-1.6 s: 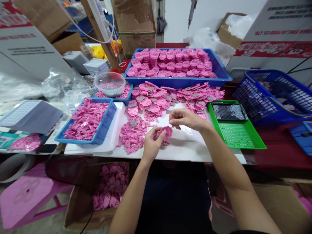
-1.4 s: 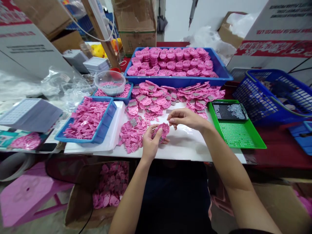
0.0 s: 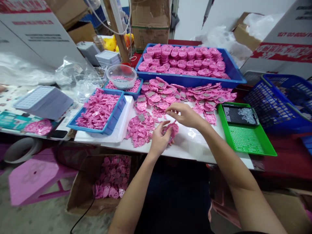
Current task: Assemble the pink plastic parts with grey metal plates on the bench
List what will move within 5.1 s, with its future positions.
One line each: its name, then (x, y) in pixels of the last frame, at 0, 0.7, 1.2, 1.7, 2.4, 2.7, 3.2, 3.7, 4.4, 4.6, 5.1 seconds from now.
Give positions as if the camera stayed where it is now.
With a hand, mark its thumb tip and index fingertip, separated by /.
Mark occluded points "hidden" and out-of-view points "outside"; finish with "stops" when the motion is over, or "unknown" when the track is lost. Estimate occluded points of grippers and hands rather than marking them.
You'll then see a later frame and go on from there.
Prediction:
pink plastic shell with grey plate: (171, 131) (170, 128) (166, 128) (166, 128) (165, 129) (165, 129) (164, 131) (165, 127) (166, 128) stops
left hand: (150, 126)/(148, 122) (150, 126)/(148, 123) (147, 123)/(141, 123) (141, 123)/(140, 120) (140, 122)/(141, 121) (140, 122)/(142, 121) (139, 122)/(140, 123) (142, 127)/(143, 122) stops
right hand: (143, 113)/(142, 114) (141, 108)/(134, 107) (159, 111)/(154, 109) (150, 118)/(149, 114) (146, 124)/(142, 121) (146, 124)/(142, 121) (145, 125)/(140, 121) (147, 126)/(142, 123) stops

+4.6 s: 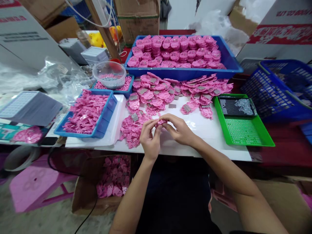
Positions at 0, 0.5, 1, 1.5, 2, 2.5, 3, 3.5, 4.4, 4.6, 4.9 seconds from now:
pink plastic shell with grey plate: (161, 125) (162, 124) (162, 127) (163, 130) (199, 99) hidden hidden hidden hidden hidden hidden
pink plastic shell with grey plate: hidden hidden hidden hidden hidden hidden hidden (177, 106) (176, 142) (172, 133) (170, 130)
left hand: (137, 125)/(136, 120) (138, 125)/(137, 121) (135, 126)/(132, 120) (138, 126)/(134, 118) (147, 128)/(141, 118) (147, 129)/(150, 127) (148, 129)/(151, 128) (141, 127)/(138, 119) (146, 129)/(147, 127) (143, 126)/(143, 124) (145, 128)/(144, 121)
right hand: (140, 124)/(135, 121) (141, 123)/(137, 121) (140, 122)/(136, 121) (143, 123)/(140, 126) (180, 86)/(177, 96) unknown

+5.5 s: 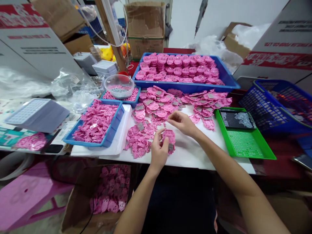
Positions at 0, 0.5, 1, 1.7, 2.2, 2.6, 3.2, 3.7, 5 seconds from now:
pink plastic shell with grey plate: (169, 140) (168, 139) (169, 141) (169, 143) (181, 154) (185, 161) (180, 155) (174, 148) (175, 152)
left hand: (145, 136)/(142, 130) (144, 136)/(142, 129) (145, 140)/(143, 134) (147, 140)/(140, 135) (156, 154)/(156, 148) (160, 163)/(166, 158) (162, 151)/(158, 148) (153, 140)/(150, 138) (155, 142)/(151, 144)
right hand: (144, 121)/(144, 120) (144, 127)/(143, 127) (144, 131)/(145, 133) (144, 125)/(142, 131) (137, 132)/(137, 133) (139, 131)/(137, 132) (139, 136)/(139, 138) (148, 130)/(147, 133) (151, 133)/(147, 134)

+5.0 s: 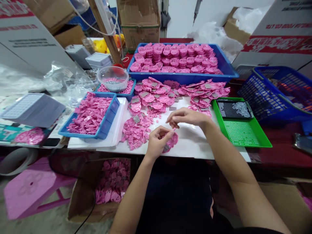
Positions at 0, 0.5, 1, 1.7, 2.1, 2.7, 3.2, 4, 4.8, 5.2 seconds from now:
pink plastic shell with grey plate: (170, 140) (168, 140) (168, 138) (165, 137) (164, 136) (160, 130) (158, 130) stops
left hand: (150, 131)/(147, 134) (149, 132)/(147, 132) (147, 131)/(147, 127) (142, 128)/(140, 122) (139, 126)/(139, 121) (134, 124)/(134, 118) (132, 124)/(133, 118) (131, 126)/(131, 119) (132, 127)/(131, 120) (131, 128)/(131, 123)

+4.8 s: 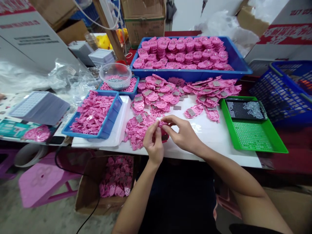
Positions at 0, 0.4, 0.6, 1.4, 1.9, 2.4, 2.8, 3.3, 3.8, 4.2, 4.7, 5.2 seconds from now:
pink plastic shell with grey plate: (163, 132) (161, 132) (159, 131) (160, 130) (160, 131) (161, 131) (163, 133) (173, 132) hidden hidden hidden hidden
left hand: (135, 128)/(135, 121) (134, 130)/(135, 124) (135, 131)/(132, 123) (136, 133)/(127, 125) (136, 130)/(132, 125) (134, 129)/(131, 126) (136, 129)/(131, 126) (142, 128)/(136, 122) (151, 131)/(152, 130) stops
right hand: (141, 126)/(137, 122) (141, 128)/(136, 126) (143, 128)/(136, 128) (140, 130)/(135, 127) (139, 127)/(137, 128) (143, 127)/(137, 126) (145, 125)/(140, 126) (149, 118)/(147, 120) unknown

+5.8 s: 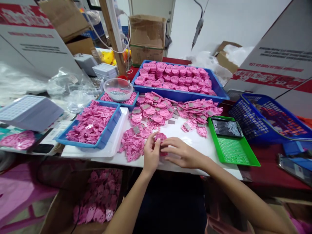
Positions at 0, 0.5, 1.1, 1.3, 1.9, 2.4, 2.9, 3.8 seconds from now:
left hand: (137, 137)/(135, 132) (135, 138)/(134, 133) (140, 140)/(138, 138) (141, 141)/(139, 138) (144, 143)/(141, 144) (142, 142)/(140, 141) stops
right hand: (145, 152)/(139, 150) (140, 126)/(141, 128) (141, 134)/(137, 133) (141, 136)/(139, 138) (143, 139)/(140, 142) (141, 138)/(139, 140) (126, 130)/(125, 130) (121, 131)/(121, 132)

